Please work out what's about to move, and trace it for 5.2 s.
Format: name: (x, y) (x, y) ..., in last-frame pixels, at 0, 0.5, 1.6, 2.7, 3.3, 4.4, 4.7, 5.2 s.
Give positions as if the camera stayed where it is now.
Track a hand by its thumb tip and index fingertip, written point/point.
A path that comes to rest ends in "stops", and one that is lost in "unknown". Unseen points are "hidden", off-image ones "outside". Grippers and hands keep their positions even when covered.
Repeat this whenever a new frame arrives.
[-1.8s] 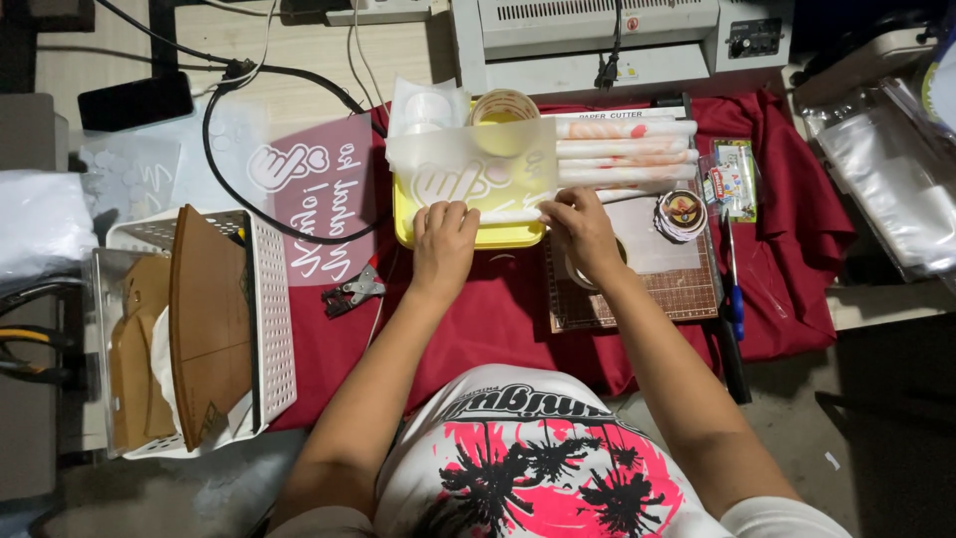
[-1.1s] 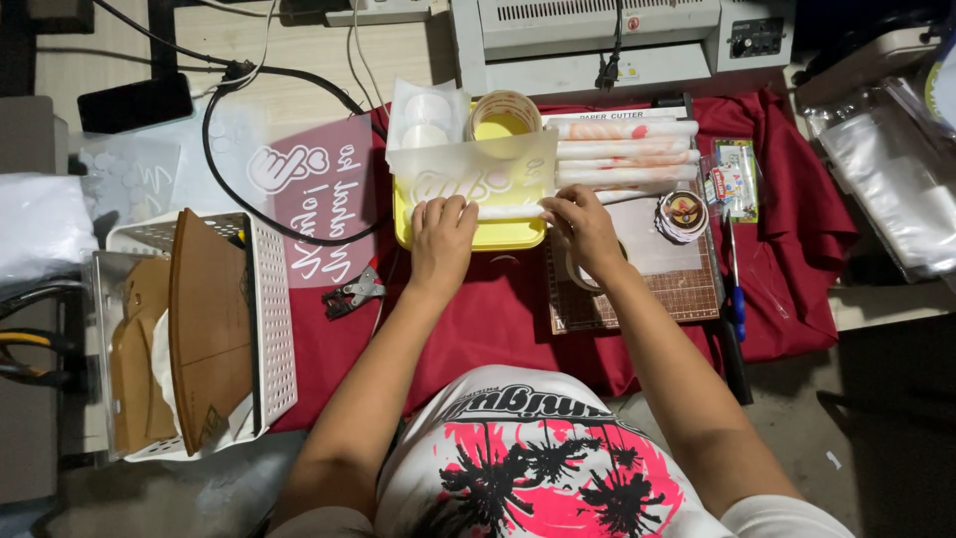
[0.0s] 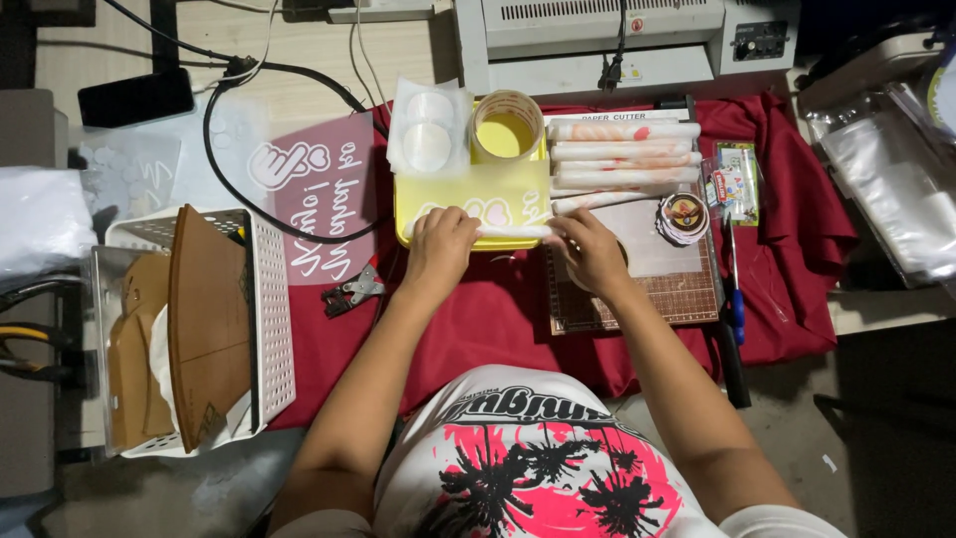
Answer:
translucent printed sheet rolled into a tube: (481, 224) (484, 227) (484, 219) (482, 198) (490, 204) (430, 186) (452, 196) (461, 195)
left hand: (477, 236)/(476, 227) (484, 239)/(482, 222) (480, 227)/(482, 210) (479, 210)/(477, 190) (479, 215)/(496, 188) (414, 159)/(424, 152) (436, 155)/(449, 171) (454, 166)/(471, 188)
right hand: (548, 239)/(552, 225) (555, 234)/(553, 225) (564, 235)/(554, 208) (557, 192)/(559, 182) (560, 204)/(556, 181) (489, 249)/(491, 224) (565, 228)/(534, 193) (569, 200)/(523, 191)

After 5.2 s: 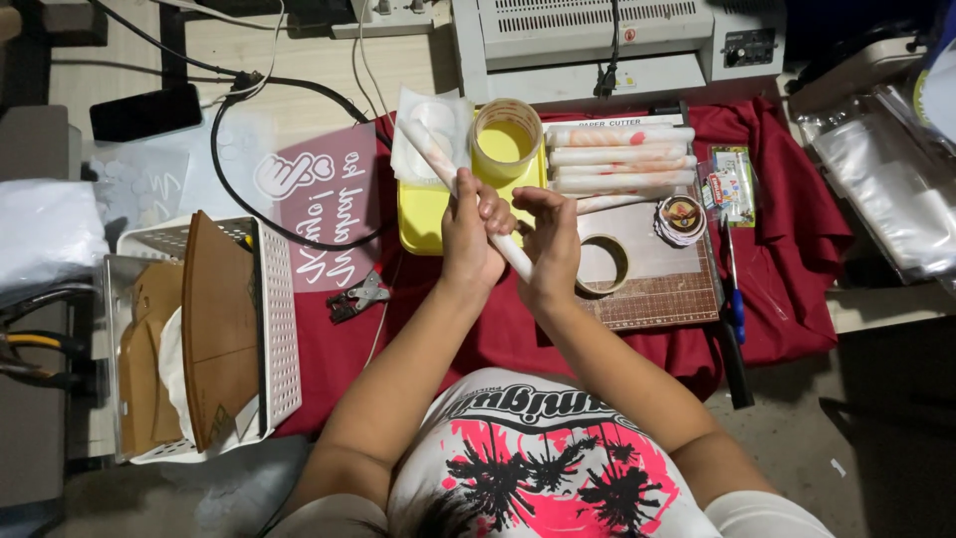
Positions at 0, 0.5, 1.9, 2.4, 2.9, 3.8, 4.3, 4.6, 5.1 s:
translucent printed sheet rolled into a tube: (468, 199) (465, 198) (441, 195) (449, 205) (451, 210) (427, 190) (419, 195) (450, 199) (491, 235)
left hand: (461, 171)/(477, 192) (464, 175)/(482, 201) (388, 149)/(412, 166) (398, 156)/(420, 173) (404, 159)/(424, 176) (380, 144)/(410, 150) (363, 146)/(398, 154) (432, 159)/(460, 156) (389, 197)/(459, 166)
right hand: (574, 202)/(528, 194) (542, 247)/(524, 211) (538, 269)/(548, 253) (520, 269)/(524, 250) (514, 272)/(518, 258) (491, 298)/(499, 261) (506, 303)/(492, 278) (487, 282)/(504, 225) (575, 261)/(578, 239)

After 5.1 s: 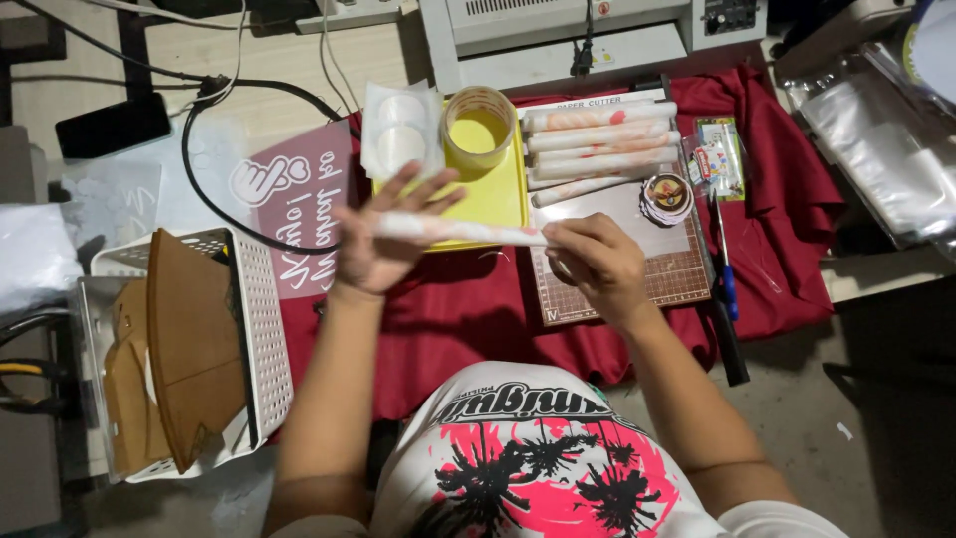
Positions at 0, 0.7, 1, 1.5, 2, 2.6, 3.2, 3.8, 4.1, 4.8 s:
translucent printed sheet rolled into a tube: (460, 232) (478, 261) (485, 245) (484, 290) (511, 289) (569, 242) (534, 189) (503, 179) (511, 180) (500, 186)
beige masking tape roll: (575, 260) (575, 260) (575, 260) (575, 260) (575, 260) (585, 258) (565, 203) (515, 197) (517, 184) (514, 177)
left hand: (349, 203)/(419, 163) (456, 278)/(472, 253) (481, 264)/(500, 228) (496, 277)/(514, 294) (538, 273)/(541, 287) (567, 256)/(568, 234) (535, 219)/(559, 192) (548, 239)/(523, 189) (539, 226)/(528, 210) (525, 228)/(519, 210)
right hand: (549, 251)/(549, 229) (561, 256)/(552, 237) (563, 256)/(559, 236) (567, 268)/(558, 251) (612, 251)/(626, 194) (610, 263)/(627, 266) (587, 193)/(601, 180) (552, 209)/(547, 185) (549, 204)/(549, 193) (548, 218)/(548, 213)

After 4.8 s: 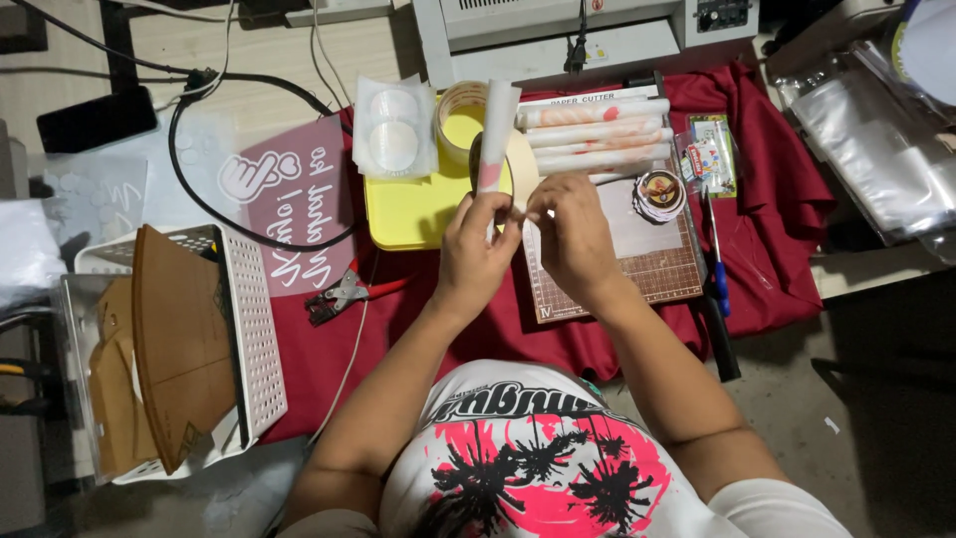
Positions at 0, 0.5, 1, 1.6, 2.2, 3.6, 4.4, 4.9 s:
translucent printed sheet rolled into a tube: (490, 179) (487, 192) (485, 196) (507, 203) (534, 221) (502, 224) (470, 222) (470, 222)
beige masking tape roll: (505, 170) (505, 189) (511, 195) (528, 217) (549, 245) (529, 248) (500, 242) (501, 239)
blue-handled scissors: (719, 262) (719, 262) (719, 262) (719, 262) (719, 262) (692, 257) (614, 231) (619, 230)
left hand: (515, 222)/(509, 204) (513, 231)/(505, 211) (509, 231)/(507, 196) (529, 247)/(535, 203) (548, 270)/(555, 231) (532, 266)/(531, 219) (503, 265)/(501, 215) (504, 265)/(502, 216)
right hand: (538, 212)/(538, 206) (536, 216)/(539, 207) (530, 229)/(533, 221) (545, 218)/(550, 198) (602, 238)/(633, 179) (720, 316)/(726, 265) (664, 278)/(644, 222) (660, 272)/(645, 227)

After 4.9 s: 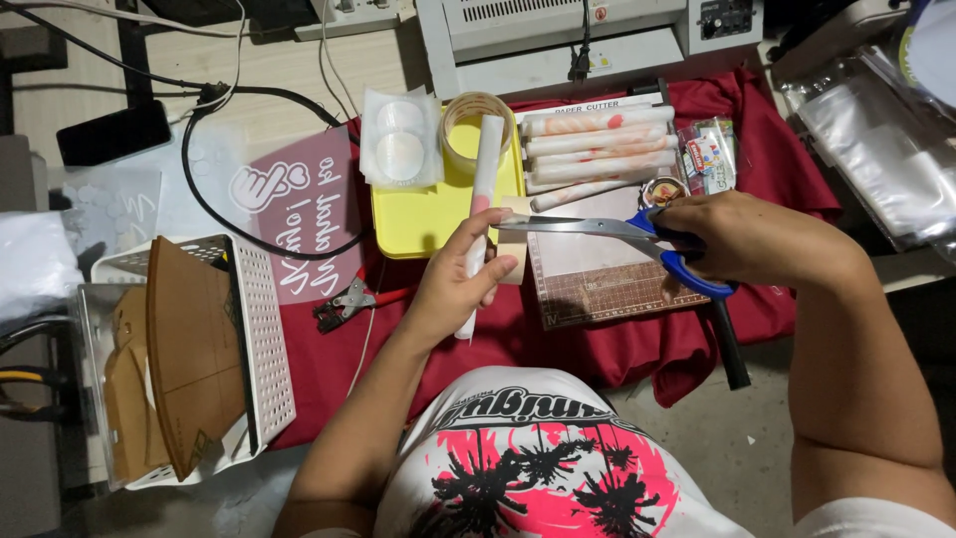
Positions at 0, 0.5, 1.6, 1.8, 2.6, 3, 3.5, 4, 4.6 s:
translucent printed sheet rolled into a tube: (478, 224) (479, 224) (603, 281) (602, 283) (571, 237) (550, 227) (534, 236) (535, 250) (443, 181)
beige masking tape roll: (509, 241) (509, 236) (564, 254) stops
blue-handled scissors: (627, 230) (627, 231) (747, 264) (732, 265) (714, 261) stops
left hand: (513, 266)/(510, 218) (513, 266)/(511, 219) (578, 297)/(613, 287) (583, 297)/(609, 291) (582, 271)/(592, 240) (559, 269)/(570, 220) (542, 276)/(522, 195) (515, 227)/(561, 259) (416, 152)/(443, 159)
right hand: (669, 271)/(654, 227) (679, 267)/(662, 231) (727, 289)/(752, 278) (728, 289)/(750, 279) (600, 256)/(600, 238) (587, 228)/(596, 218) (613, 193)/(637, 146) (557, 196)/(573, 142) (540, 255)/(557, 193)

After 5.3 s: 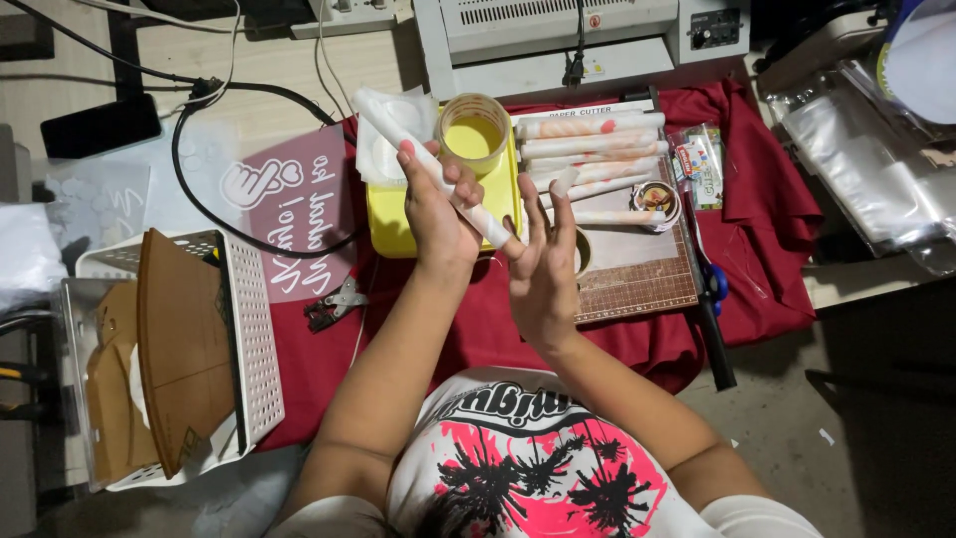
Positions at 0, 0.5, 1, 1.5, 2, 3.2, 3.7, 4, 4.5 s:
translucent printed sheet rolled into a tube: (433, 169) (428, 171) (426, 172) (434, 171) (468, 149) (490, 164) (497, 168) (515, 191) (557, 200)
left hand: (397, 153)/(435, 149) (398, 160)/(436, 155) (392, 164)/(431, 156) (405, 165)/(445, 157) (467, 157)/(479, 131) (504, 201)/(506, 150) (502, 204)/(515, 155) (509, 228)/(521, 177) (560, 260)/(524, 183)
right hand: (558, 247)/(554, 180) (476, 306)/(519, 206) (579, 238)/(549, 186) (515, 294)/(551, 208) (577, 244)/(555, 189) (517, 181)/(518, 179) (511, 186)/(518, 171) (514, 212)/(526, 191) (551, 219)/(543, 202)

